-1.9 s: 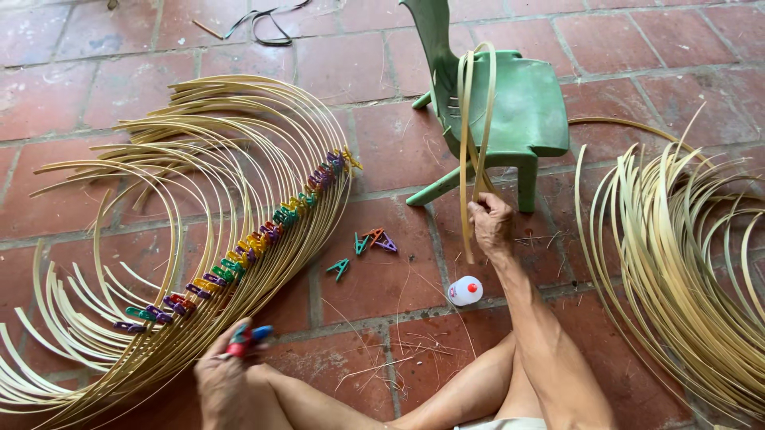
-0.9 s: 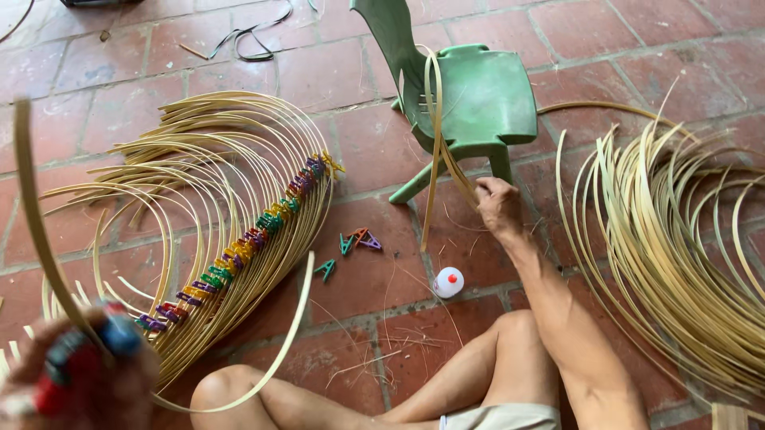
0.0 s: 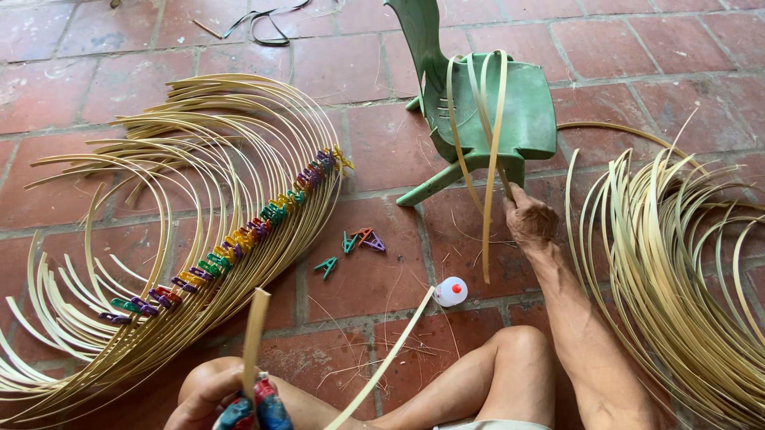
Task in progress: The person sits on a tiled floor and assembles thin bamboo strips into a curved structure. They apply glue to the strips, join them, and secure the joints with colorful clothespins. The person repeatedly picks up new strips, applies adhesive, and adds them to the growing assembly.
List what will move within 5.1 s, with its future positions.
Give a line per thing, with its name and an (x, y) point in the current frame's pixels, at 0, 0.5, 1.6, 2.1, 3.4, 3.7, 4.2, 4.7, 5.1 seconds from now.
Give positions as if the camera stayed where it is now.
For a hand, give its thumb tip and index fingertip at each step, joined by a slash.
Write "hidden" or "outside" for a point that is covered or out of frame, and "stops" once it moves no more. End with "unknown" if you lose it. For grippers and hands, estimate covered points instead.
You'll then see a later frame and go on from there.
white glue bottle with red cap: (451, 293) (451, 293) (451, 293) (451, 293) (451, 293) (451, 293) (446, 279) (473, 381) (471, 376)
curved bamboo strip: (365, 392) (354, 380) (307, 395) (320, 357) (346, 378) (338, 367) (335, 358) (335, 374) (328, 378)
curved bamboo strip: (477, 96) (468, 95) (441, 149) (339, 225) (361, 246) (340, 236) (324, 233) (349, 233) (349, 231)
left hand: (232, 406)/(245, 370) (291, 406)/(306, 364) outside/(323, 416) (327, 417)/(324, 379) outside/(375, 393) (368, 422)/(360, 376) (359, 422)/(351, 376) outside/(374, 389) outside/(374, 387)
right hand: (503, 196)/(508, 188) (509, 173)/(514, 173) (427, 271)/(423, 255) (339, 328)/(336, 321) (389, 410)/(366, 341) (453, 299)/(466, 282) (428, 278)/(451, 259) (474, 408)/(455, 352) (480, 396)/(444, 352)

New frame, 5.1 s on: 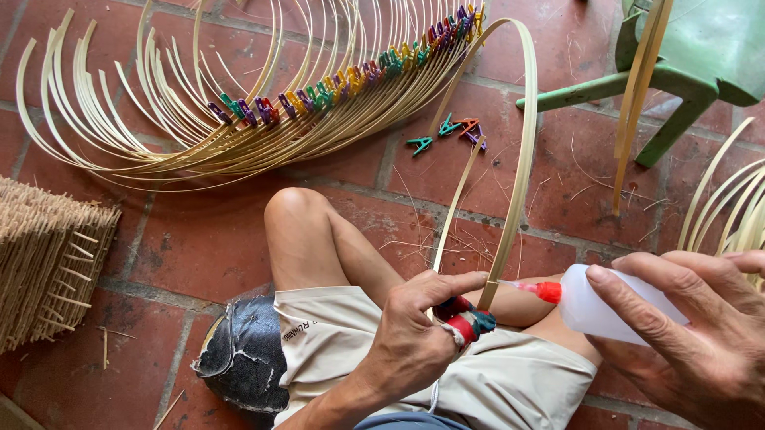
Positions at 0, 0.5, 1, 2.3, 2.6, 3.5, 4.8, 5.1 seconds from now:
white glue bottle with red cap: (610, 305) (612, 309) (568, 234) (554, 212) stops
green clothespin: (420, 146) (420, 146) (420, 146) (459, 216) (516, 300) (475, 325) (535, 338) (178, 95)
purple clothespin: (476, 139) (476, 139) (476, 139) (476, 139) (476, 139) (464, 143) (453, 297) (39, 103)
curved bamboo strip: (440, 251) (439, 251) (444, 252) (447, 245) (450, 254) (442, 267) (447, 231) (379, 256)
curved bamboo strip: (531, 102) (537, 101) (521, 105) (509, 95) (529, 109) (504, 134) (566, 101) (240, 111)
left hand: (482, 324)/(486, 277) (485, 328)/(489, 280) (463, 328)/(468, 288) (452, 324)/(453, 293) (465, 329)/(474, 290) (410, 334)/(427, 318) (469, 340)/(477, 323) (131, 172)/(125, 153)
right hand: (598, 327)/(594, 271) (630, 347)/(591, 273) (554, 252)/(581, 208) (477, 236)/(466, 226) (533, 327)/(516, 301) (460, 148)/(470, 149) (457, 315)/(433, 265) (571, 190)/(574, 172)

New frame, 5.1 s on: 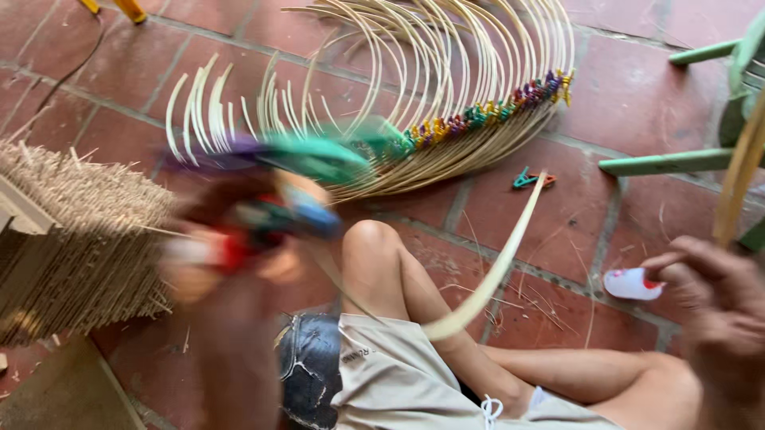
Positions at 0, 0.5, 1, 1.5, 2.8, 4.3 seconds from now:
green clothespin: (317, 159) (270, 87) (304, 167) (311, 162) hidden hidden
purple clothespin: (221, 156) (255, 85) (297, 170) (303, 161) hidden hidden
curved bamboo strip: (460, 320) (180, 142) (242, 201) hidden hidden hidden
curved bamboo strip: (351, 166) (85, 141) (315, 25) (331, 22) hidden hidden
curved bamboo strip: hidden hidden hidden outside (536, 311) (501, 297)
curved bamboo strip: hidden hidden hidden outside outside (678, 220)
left hand: (269, 214)/(268, 199) (240, 102)/(245, 112) (295, 175)/(301, 167) (279, 161)/(285, 155) (450, 376)/(490, 335) (516, 368)/(533, 344)
right hand: (668, 279)/(673, 260) (553, 349)/(554, 337) (679, 329)/(678, 322) (710, 290)/(718, 286) (758, 177)/(753, 175) (554, 348)/(562, 309)

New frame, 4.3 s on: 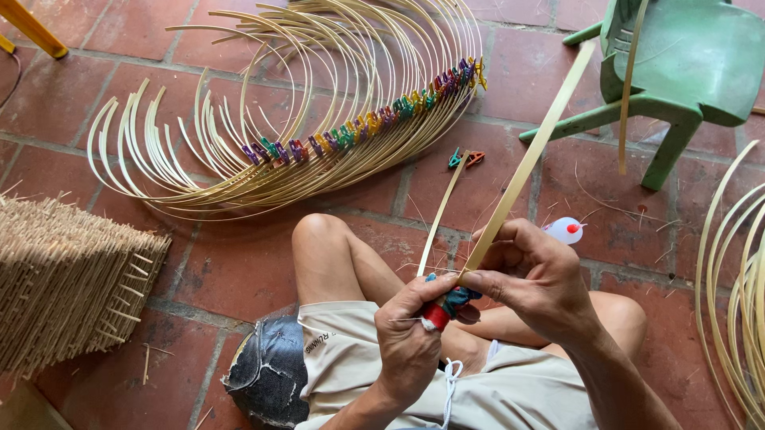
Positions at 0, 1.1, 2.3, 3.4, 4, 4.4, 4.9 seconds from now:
white glue bottle with red cap: (564, 232) (564, 232) (559, 228) (601, 324) (596, 315) stops
curved bamboo strip: (428, 245) (459, 225) (433, 241) (435, 254) (435, 252) (439, 256) (441, 255)
curved bamboo strip: (535, 149) (468, 149) (446, 132) (502, 151) (502, 149) (514, 153) (520, 153)
left hand: (449, 302)/(458, 277) (424, 345)/(440, 304) (458, 322)/(453, 275) (489, 335)/(497, 284) (493, 336)/(498, 285) (499, 340)/(503, 290) (502, 342)/(504, 293)
right hand: (475, 277)/(478, 245) (459, 349)/(441, 285) (541, 231)/(580, 211) (609, 365)/(594, 291) (610, 362)/(589, 287) (624, 366)/(597, 299) (617, 369)/(596, 295)

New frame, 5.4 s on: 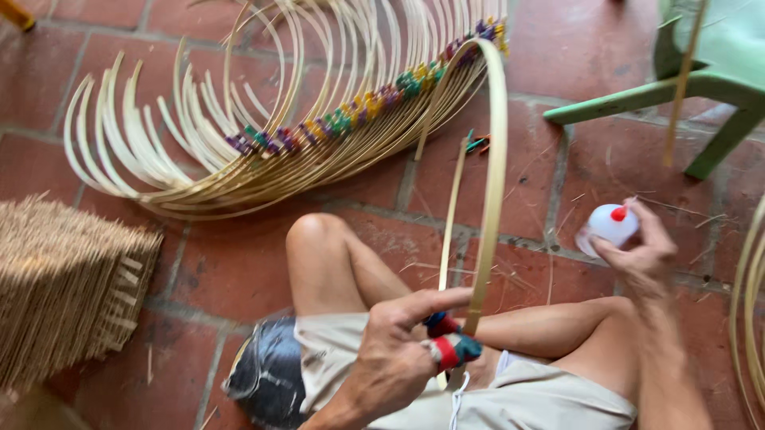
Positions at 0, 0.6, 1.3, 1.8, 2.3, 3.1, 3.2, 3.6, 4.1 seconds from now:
orange clothespin: (484, 145) (484, 145) (511, 241) (506, 337) (494, 321) (500, 318) (513, 330) (544, 396) (540, 413)
green clothespin: (473, 142) (473, 142) (473, 142) (473, 142) (473, 142) (506, 231) (517, 274) (476, 318) (480, 377)
curved bamboo strip: (446, 251) (449, 287) (449, 255) (442, 257) (440, 246) (444, 249) (448, 250) (444, 273) (473, 213)
curved bamboo strip: (498, 131) (464, 139) (494, 122) (508, 128) (496, 115) (493, 117) (506, 129) (552, 145) (565, 144)
left hand: (467, 353)/(469, 299) (409, 373)/(418, 329) (458, 344)/(459, 301) (472, 342)/(476, 296) (459, 349)/(467, 305) (457, 350)/(462, 305) (467, 349)/(472, 304) (494, 359)/(498, 338) (474, 366)/(493, 358)
right hand: (591, 239)/(630, 201) (509, 214)/(510, 195) (515, 251)/(510, 234) (530, 338)/(514, 316) (533, 257)/(516, 244) (527, 242)/(522, 229) (542, 287)/(533, 260) (466, 316)/(427, 252) (452, 362)/(394, 276)

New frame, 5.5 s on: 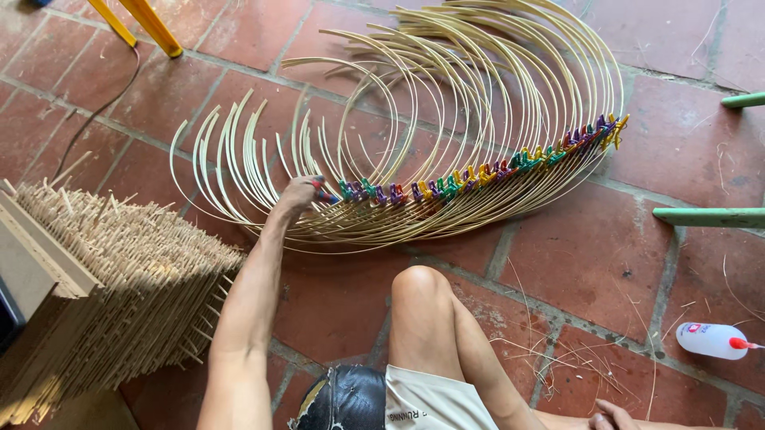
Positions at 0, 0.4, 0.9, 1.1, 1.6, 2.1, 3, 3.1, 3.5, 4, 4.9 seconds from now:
bunch of three bamboo strips: hidden hidden outside outside outside outside (568, 351) (561, 370) outside hidden outside
left hand: (321, 178)/(325, 175) (333, 184)/(377, 177) (526, 359)/(528, 350) (500, 363)/(522, 354) (505, 386)/(513, 373) (531, 409)/(527, 382) outside outside outside outside outside
right hand: (588, 388)/(591, 373) (592, 407)/(593, 390) outside outside outside outside outside outside outside outside outside

